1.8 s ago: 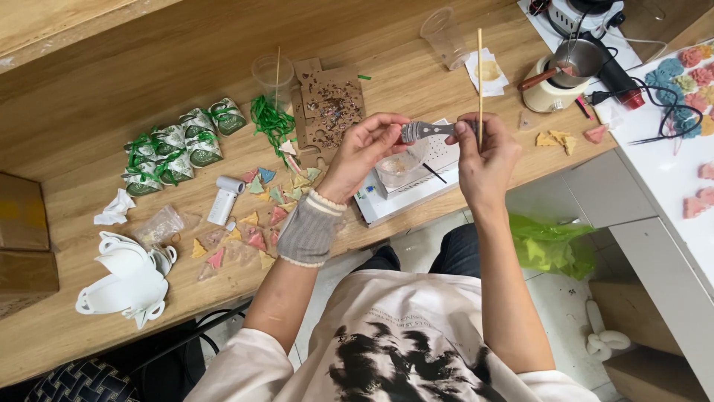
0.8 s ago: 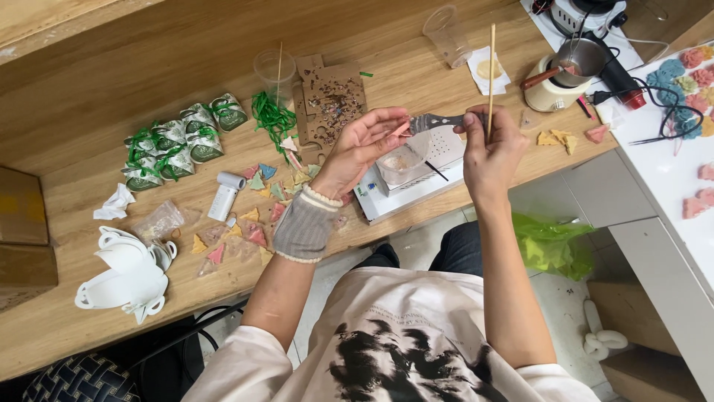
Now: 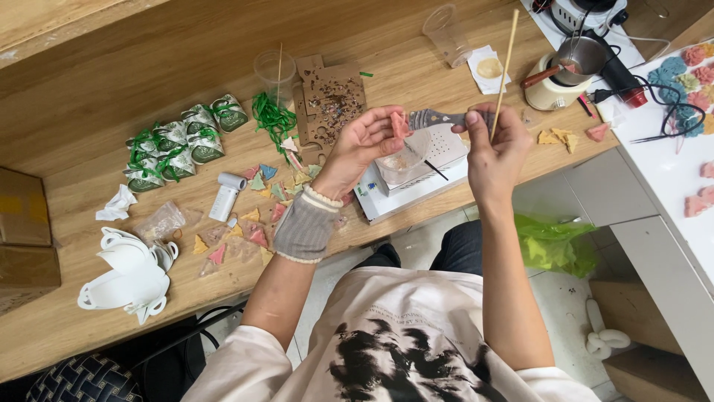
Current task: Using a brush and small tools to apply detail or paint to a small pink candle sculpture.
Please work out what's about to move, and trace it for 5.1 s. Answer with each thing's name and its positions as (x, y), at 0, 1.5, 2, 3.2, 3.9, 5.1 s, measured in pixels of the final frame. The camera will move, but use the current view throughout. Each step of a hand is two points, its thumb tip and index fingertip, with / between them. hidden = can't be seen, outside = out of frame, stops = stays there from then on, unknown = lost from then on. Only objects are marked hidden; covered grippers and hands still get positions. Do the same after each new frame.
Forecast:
pink triangular candle piece: (399, 125) (395, 126) (392, 128) (389, 135) stops
wooden skewer: (504, 76) (518, 93) (452, 121) (499, 115) (511, 40) (443, 72)
small metal fork tool: (440, 117) (468, 120) (446, 148) stops
thin black paintbrush: (427, 163) (427, 163) (427, 163) (444, 151) (448, 107) (438, 125)
left hand: (401, 145)/(401, 109) (400, 148)/(395, 112) (401, 153)/(394, 112) (394, 162)/(391, 124) (391, 161)/(385, 119) (390, 155)/(387, 111)
right hand: (472, 113)/(471, 112) (487, 123)/(485, 121) (451, 138)/(458, 133) (490, 153)/(491, 160) (491, 83)/(488, 93) (432, 121)/(423, 122)

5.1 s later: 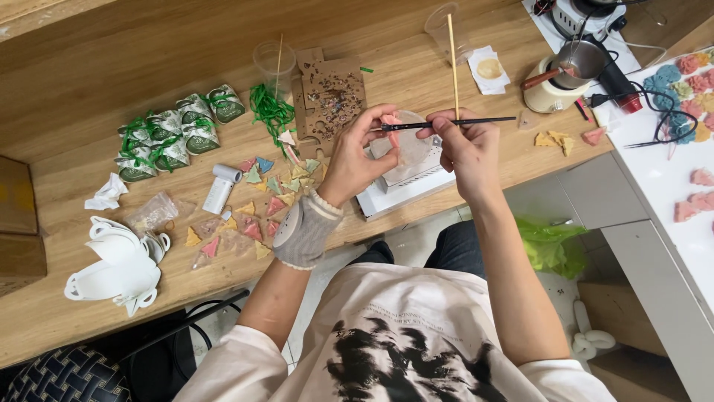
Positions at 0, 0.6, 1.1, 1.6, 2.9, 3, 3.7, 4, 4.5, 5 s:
wooden skewer: (454, 70) (462, 77) (463, 74) (466, 66) (461, 70) (470, 67) (439, 83) (459, 71) (473, 64) (459, 67)
thin black paintbrush: (446, 123) (469, 131) (467, 127) (466, 121) (477, 122) (477, 124) (462, 130) (475, 123) (485, 120) (466, 127)
left hand: (396, 152)/(395, 108) (396, 152)/(394, 109) (394, 131)/(398, 105) (390, 136)/(404, 105) (388, 142)/(405, 106) (400, 143)/(406, 108) (394, 145)/(393, 106) (392, 147)/(393, 102) (400, 152)/(403, 115) (398, 145)/(400, 109)
right hand: (440, 119)/(431, 119) (454, 128)/(448, 130) (451, 122)/(447, 123) (454, 116)/(448, 116) (463, 117)/(457, 119) (462, 119)/(457, 118) (448, 127)/(445, 130) (460, 116)/(458, 115) (471, 114)/(468, 114) (452, 121)/(445, 123)

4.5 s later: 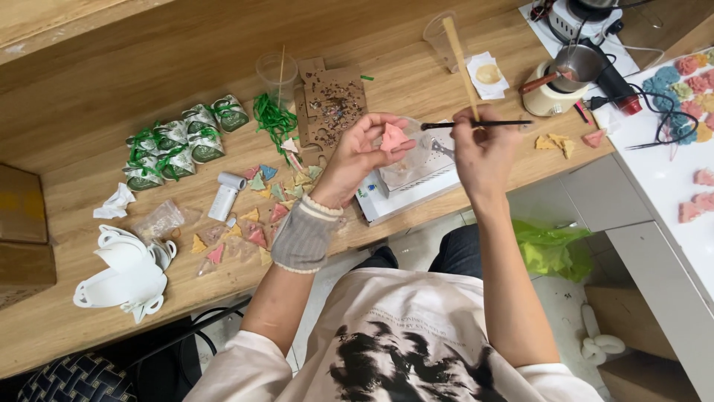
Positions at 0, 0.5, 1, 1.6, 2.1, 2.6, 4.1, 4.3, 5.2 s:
pink triangular candle piece: (392, 137) (391, 132) (396, 147) (397, 122) hidden hidden (276, 224) (255, 274) (254, 263)
wooden skewer: (463, 70) (448, 74) (444, 74) (436, 75) (418, 88) (407, 93) (581, 110) (525, 111) (458, 109)
thin black paintbrush: (476, 124) (457, 131) (458, 129) (455, 126) (453, 134) (455, 132) (559, 156) (515, 156) (468, 153)
left hand: (394, 157)/(396, 121) (393, 151)/(393, 115) (402, 166)/(409, 128) (384, 142)/(399, 89) (389, 140)/(398, 91) (394, 142)/(401, 90) (276, 228)/(273, 214) (256, 277)/(253, 265) (245, 242)/(248, 240)
right hand: (463, 118)/(459, 118) (444, 126)/(438, 128) (442, 125)/(438, 123) (434, 121)/(432, 122) (436, 129)/(432, 131) (436, 128)/(431, 131) (562, 147)/(555, 145) (519, 146)/(511, 147) (460, 151)/(462, 145)

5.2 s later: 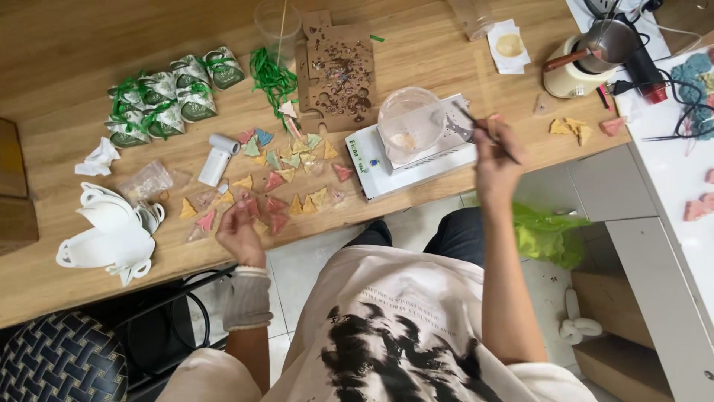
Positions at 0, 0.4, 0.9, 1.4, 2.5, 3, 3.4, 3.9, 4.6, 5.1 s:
pink triangular candle piece: hidden hidden hidden hidden (692, 204) (688, 201) (494, 172) (371, 198) (385, 198) (416, 199)
wooden skewer: (483, 84) (449, 103) (446, 112) (442, 120) (442, 120) (442, 120) (442, 120) (442, 120) (458, 137) (552, 194)
thin black paintbrush: (488, 134) (460, 137) (448, 146) (433, 148) stops
left hand: (239, 206)/(243, 204) (310, 164)/(315, 153) (326, 163)/(332, 158) (354, 166)/(355, 152) (467, 219)/(469, 225) (495, 219)/(495, 223) (449, 170)/(475, 181) (356, 191)/(381, 177) (365, 198)/(384, 172) (397, 202)/(417, 170)
right hand: (477, 131)/(480, 124) (449, 136)/(453, 122) (440, 142)/(446, 128) (441, 150)/(449, 133) (668, 221)/(691, 223) (685, 197)/(704, 203) (498, 195)/(511, 150) (458, 177)/(460, 170) (462, 159)/(471, 147) (482, 180)/(478, 174)

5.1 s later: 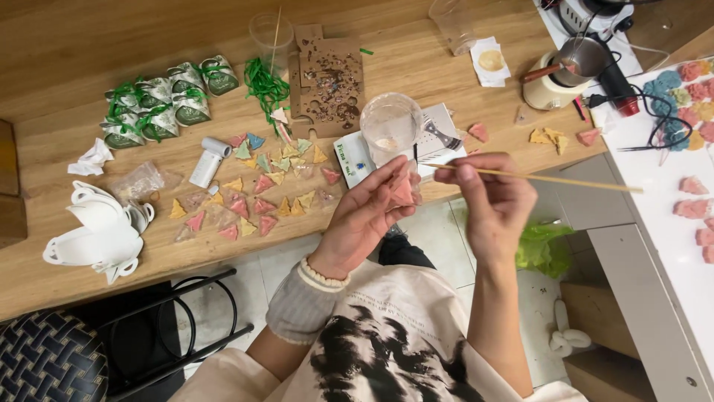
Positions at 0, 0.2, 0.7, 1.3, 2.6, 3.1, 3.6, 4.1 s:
pink triangular candle piece: (402, 190) (404, 191) (401, 187) (399, 189) (407, 186) (405, 176) (407, 173) (419, 177)
wooden skewer: (531, 176) (519, 172) (511, 178) (509, 168) (522, 182) (527, 171) (526, 169) (533, 190)
left hand: (383, 191)/(403, 163) (386, 190)/(402, 157) (386, 184)/(402, 154) (383, 183)/(400, 155) (391, 182)/(409, 152) (384, 177)/(403, 146) (383, 169)/(405, 139) (396, 175)/(416, 149)
right hand: (465, 167)/(461, 162) (444, 160)/(438, 161) (433, 156)/(430, 161) (434, 161)/(433, 167) (436, 160)/(437, 162) (443, 161)/(450, 155) (460, 161)/(456, 153) (459, 167)/(460, 160)

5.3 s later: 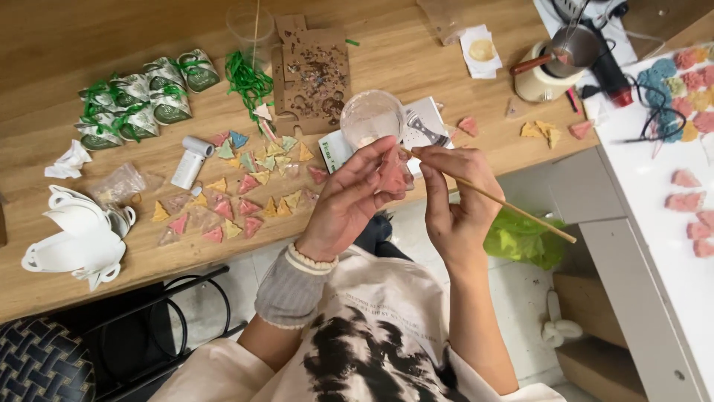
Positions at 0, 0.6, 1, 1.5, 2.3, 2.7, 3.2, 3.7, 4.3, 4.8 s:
pink triangular candle piece: (394, 174) (386, 153) (385, 150) (391, 152) (389, 150) (388, 147) (388, 149) (388, 148) (390, 155) (390, 156)
wooden skewer: (489, 195) (461, 216) (454, 225) (472, 208) (477, 203) (472, 208) (480, 205) (470, 208) (482, 170) (480, 165)
left hand: (376, 173)/(391, 139) (367, 152)/(383, 114) (367, 150)/(381, 115) (370, 146)/(387, 116) (368, 142)/(387, 114) (365, 138)/(382, 110) (368, 140)/(385, 111) (365, 137)/(383, 110) (377, 147)/(396, 122) (378, 150)/(396, 125)
right hand: (428, 164)/(429, 158) (405, 171)/(407, 168) (399, 178)/(400, 175) (408, 168)/(412, 168) (407, 169)/(411, 167) (404, 174)/(409, 174) (408, 171)/(411, 170) (402, 176)/(404, 173) (407, 173)/(406, 167) (408, 172)/(405, 169)

